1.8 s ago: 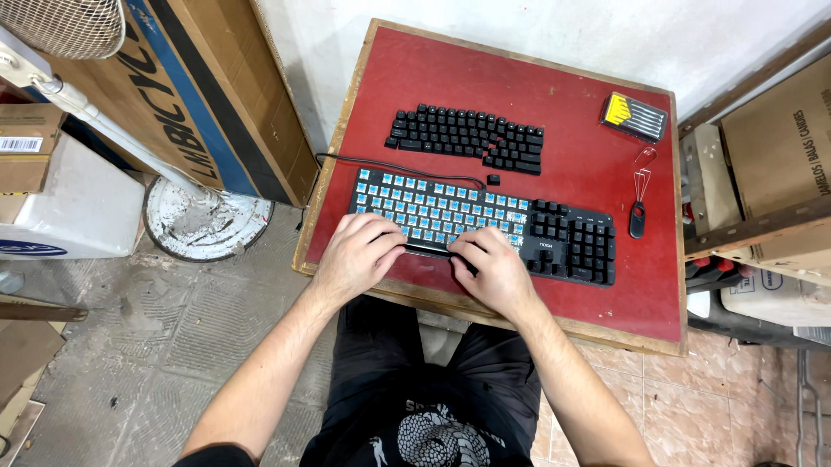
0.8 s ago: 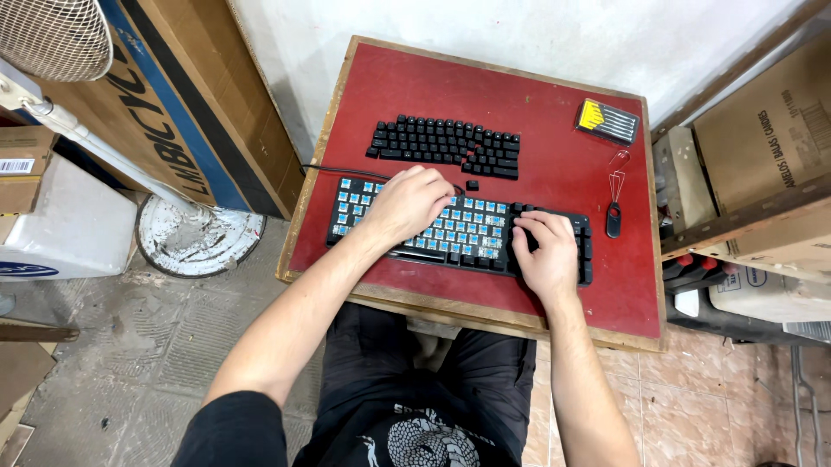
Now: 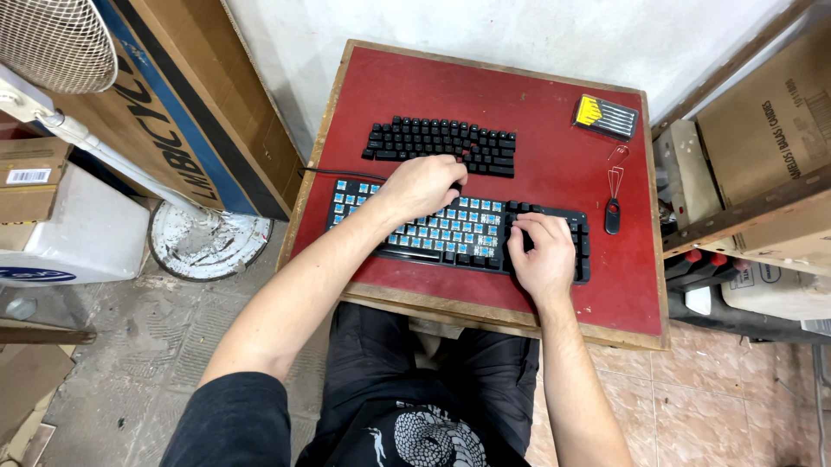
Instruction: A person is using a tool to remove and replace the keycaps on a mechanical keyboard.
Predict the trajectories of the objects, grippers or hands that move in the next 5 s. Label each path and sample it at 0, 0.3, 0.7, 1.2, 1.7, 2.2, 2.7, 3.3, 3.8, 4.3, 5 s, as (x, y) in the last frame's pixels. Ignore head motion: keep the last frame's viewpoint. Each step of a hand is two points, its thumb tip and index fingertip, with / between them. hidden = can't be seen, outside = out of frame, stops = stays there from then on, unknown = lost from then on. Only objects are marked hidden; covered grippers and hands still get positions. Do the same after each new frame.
small black keycap: (456, 187) (409, 208) (348, 238) (345, 246) (348, 245) (358, 247) stops
long black Shift keycap: (501, 170) (501, 170) (501, 170) (501, 170) (501, 170) (501, 170) (501, 170) (506, 179) (485, 234) (483, 249) (485, 250)
left hand: (454, 195)/(458, 186) (406, 216)/(412, 205) (357, 246)/(357, 237) (356, 253)/(351, 251) (353, 254)/(350, 243) (364, 204)/(354, 189) (352, 190)/(353, 190) (347, 188)/(352, 183) stops
right hand: (517, 227)/(514, 225) (515, 229)/(513, 226) (513, 227)/(510, 225) (514, 228)/(511, 226) (514, 228)/(511, 226) (514, 227)/(510, 226) (520, 189)/(517, 181) (518, 187)/(514, 179) (494, 242)/(490, 237) (491, 254)/(487, 253) (504, 255)/(486, 249)

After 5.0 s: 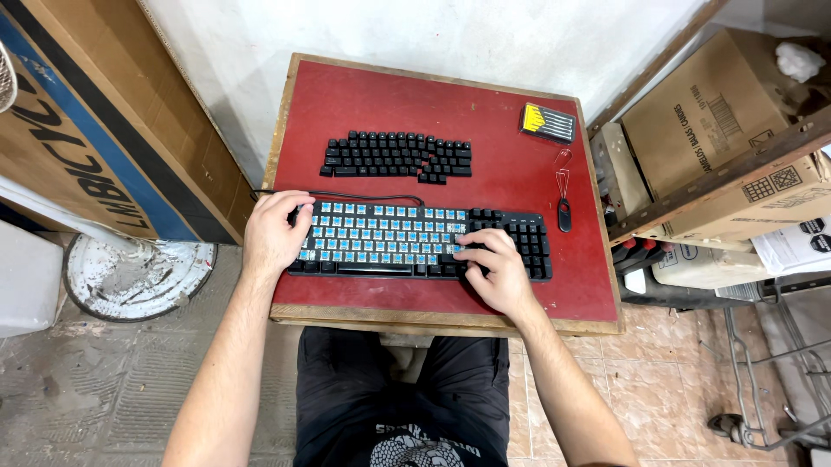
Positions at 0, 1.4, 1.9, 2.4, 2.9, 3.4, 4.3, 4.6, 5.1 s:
wide black Enter keycap: (461, 170) (461, 170) (461, 170) (461, 170) (461, 170) (464, 192) (455, 247) stops
right hand: (474, 262)/(456, 258) (470, 252)/(457, 257) (472, 259)/(455, 262) (481, 210)/(468, 194) (479, 194)/(471, 183) (474, 197)/(472, 190) (462, 252)/(458, 250) (464, 252)/(459, 252) (465, 258)/(456, 251)

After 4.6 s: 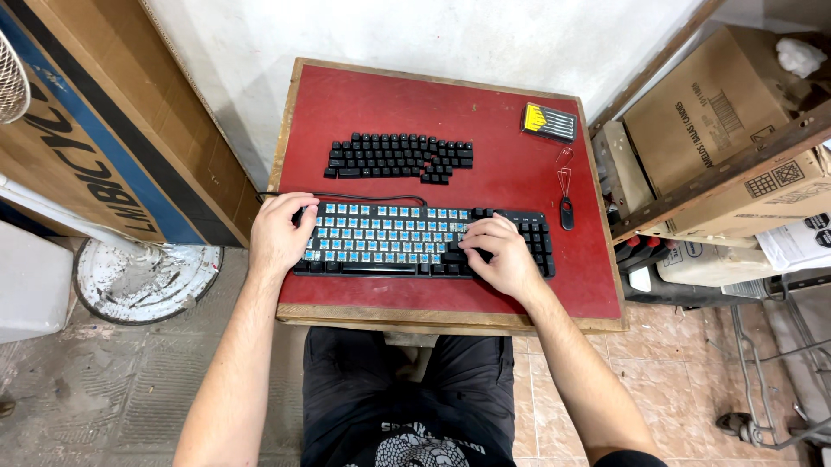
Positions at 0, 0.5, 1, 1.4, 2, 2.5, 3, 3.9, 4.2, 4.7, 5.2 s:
medium black keycap: (466, 162) (466, 162) (466, 162) (466, 162) (484, 175) (470, 203) (459, 232) stops
right hand: (467, 249)/(463, 249) (469, 255)/(459, 249) (475, 245)/(465, 239) (485, 189)/(479, 171) (488, 182)/(486, 171) (477, 207)/(475, 198) (467, 236)/(467, 232) (471, 239)/(465, 237) (471, 239)/(466, 240) (475, 239)/(467, 241) (468, 240)/(463, 235)

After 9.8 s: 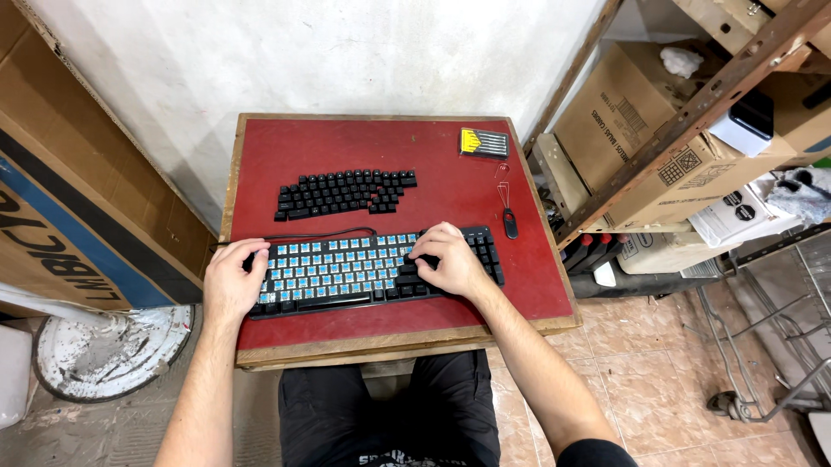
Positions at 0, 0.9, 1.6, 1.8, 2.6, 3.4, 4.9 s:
medium black keycap: (412, 258) (420, 246) (435, 228) (424, 243) (412, 254) stops
left hand: (264, 253)/(269, 246) (264, 253)/(269, 247) (265, 252)/(269, 246) (265, 253)/(269, 247) (409, 264)/(413, 252) (407, 264)/(409, 263) (409, 258)/(410, 255)
right hand: (418, 263)/(411, 258) (427, 248)/(424, 242) (442, 230)/(439, 225) (434, 246)/(432, 236) (421, 259)/(422, 253) stops

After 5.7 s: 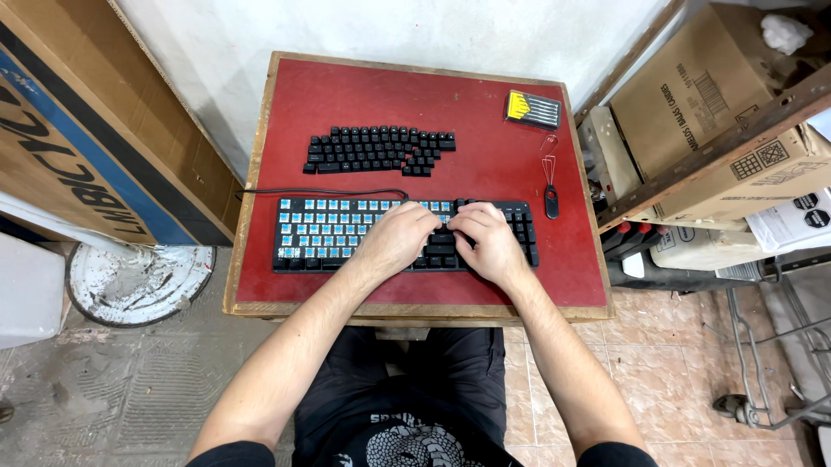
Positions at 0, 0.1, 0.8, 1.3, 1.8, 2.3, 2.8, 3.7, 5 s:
left hand: (428, 230)/(437, 228) (433, 229)/(437, 227) (442, 227)/(443, 225) (432, 225)/(435, 225) (445, 225)/(446, 222) (445, 224)/(453, 217) (442, 232)/(448, 219) (431, 229)/(433, 231) (423, 227)/(425, 220)
right hand: (459, 233)/(449, 230) (458, 233)/(449, 228) (456, 228)/(451, 226) (471, 226)/(454, 222) (466, 229)/(458, 224) (460, 220)/(457, 218) (458, 227)/(452, 224) (460, 232)/(451, 231) (470, 187)/(463, 177)

